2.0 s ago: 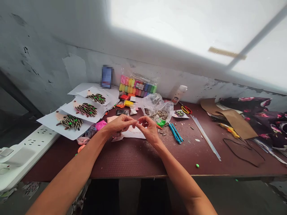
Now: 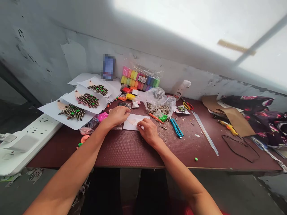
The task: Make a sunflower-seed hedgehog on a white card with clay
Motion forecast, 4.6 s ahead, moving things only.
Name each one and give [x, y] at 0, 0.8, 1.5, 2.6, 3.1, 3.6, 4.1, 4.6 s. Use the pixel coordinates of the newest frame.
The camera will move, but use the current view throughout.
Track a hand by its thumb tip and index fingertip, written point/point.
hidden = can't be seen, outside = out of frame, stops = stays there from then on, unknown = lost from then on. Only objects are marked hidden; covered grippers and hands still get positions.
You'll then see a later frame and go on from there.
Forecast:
right hand: [138, 125]/[137, 126] [137, 126]/[136, 128] [138, 128]/[136, 128] [139, 132]/[136, 131] stops

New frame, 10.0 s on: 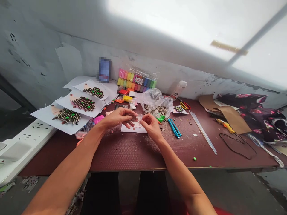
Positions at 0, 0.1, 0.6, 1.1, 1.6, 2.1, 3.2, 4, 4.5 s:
small clear bag of brown clay: [133, 119] [133, 119] [132, 120] [133, 120] [132, 121] [132, 120] [130, 114] [117, 120] [116, 128]
small brown clay piece: hidden hidden hidden hidden hidden hidden [143, 116] [143, 121] [145, 123]
left hand: [137, 119]/[138, 117] [137, 119]/[138, 117] [138, 118]/[138, 117] [139, 123]/[139, 118] [139, 122]/[137, 120] [140, 122]/[136, 123] [135, 110]/[136, 110] [127, 109]/[127, 111] [122, 116]/[127, 116]
right hand: [140, 121]/[142, 121] [140, 120]/[142, 120] [138, 120]/[136, 118] [136, 121]/[134, 120] [136, 121]/[133, 117] [137, 121]/[134, 121] [144, 118]/[141, 117] [144, 121]/[142, 123] [145, 123]/[144, 123]

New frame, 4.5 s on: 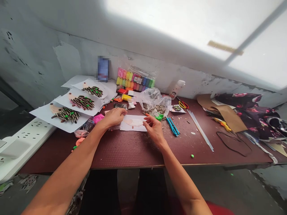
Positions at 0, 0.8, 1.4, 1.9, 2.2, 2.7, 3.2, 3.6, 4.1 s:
small brown clay piece: [144, 121] [140, 125] [139, 126] [139, 127] hidden hidden hidden hidden hidden
right hand: [144, 122]/[143, 121] [141, 126]/[139, 126] [139, 126]/[139, 128] [142, 128]/[140, 128] [141, 130]/[139, 128] [141, 131]/[139, 130] [141, 132]/[139, 131] [140, 134]/[138, 130] [139, 134]/[138, 130]

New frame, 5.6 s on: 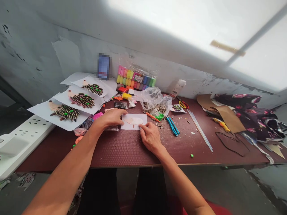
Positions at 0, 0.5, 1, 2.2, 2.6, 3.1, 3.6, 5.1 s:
left hand: [121, 122]/[127, 114] [121, 122]/[127, 115] [120, 122]/[127, 115] [121, 122]/[127, 115] [121, 122]/[127, 115] [121, 122]/[127, 115] [121, 122]/[127, 115] [129, 112]/[129, 111]
right hand: [141, 129]/[138, 126] [142, 128]/[139, 124] [142, 130]/[139, 126] [141, 130]/[140, 126] [140, 130]/[139, 127] [139, 131]/[137, 127] [139, 131]/[138, 125] [139, 131]/[137, 135]

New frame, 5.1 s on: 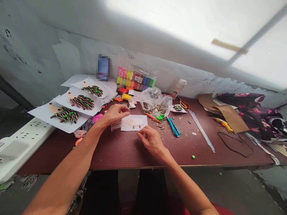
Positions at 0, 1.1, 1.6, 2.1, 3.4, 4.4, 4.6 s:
small clear bag of brown clay: [116, 125] [132, 116] [132, 115] [134, 115] [122, 109] hidden hidden
left hand: [129, 113]/[129, 112] [138, 115]/[135, 115] [137, 111]/[135, 112] [137, 114]/[134, 114] [119, 103]/[123, 103] [118, 112]/[121, 113] [117, 111]/[122, 110]
right hand: [139, 133]/[137, 136] [136, 116]/[141, 115] [137, 116]/[140, 118] [136, 116]/[135, 115] [137, 116]/[134, 117] [125, 106]/[124, 108] [130, 103]/[129, 104]

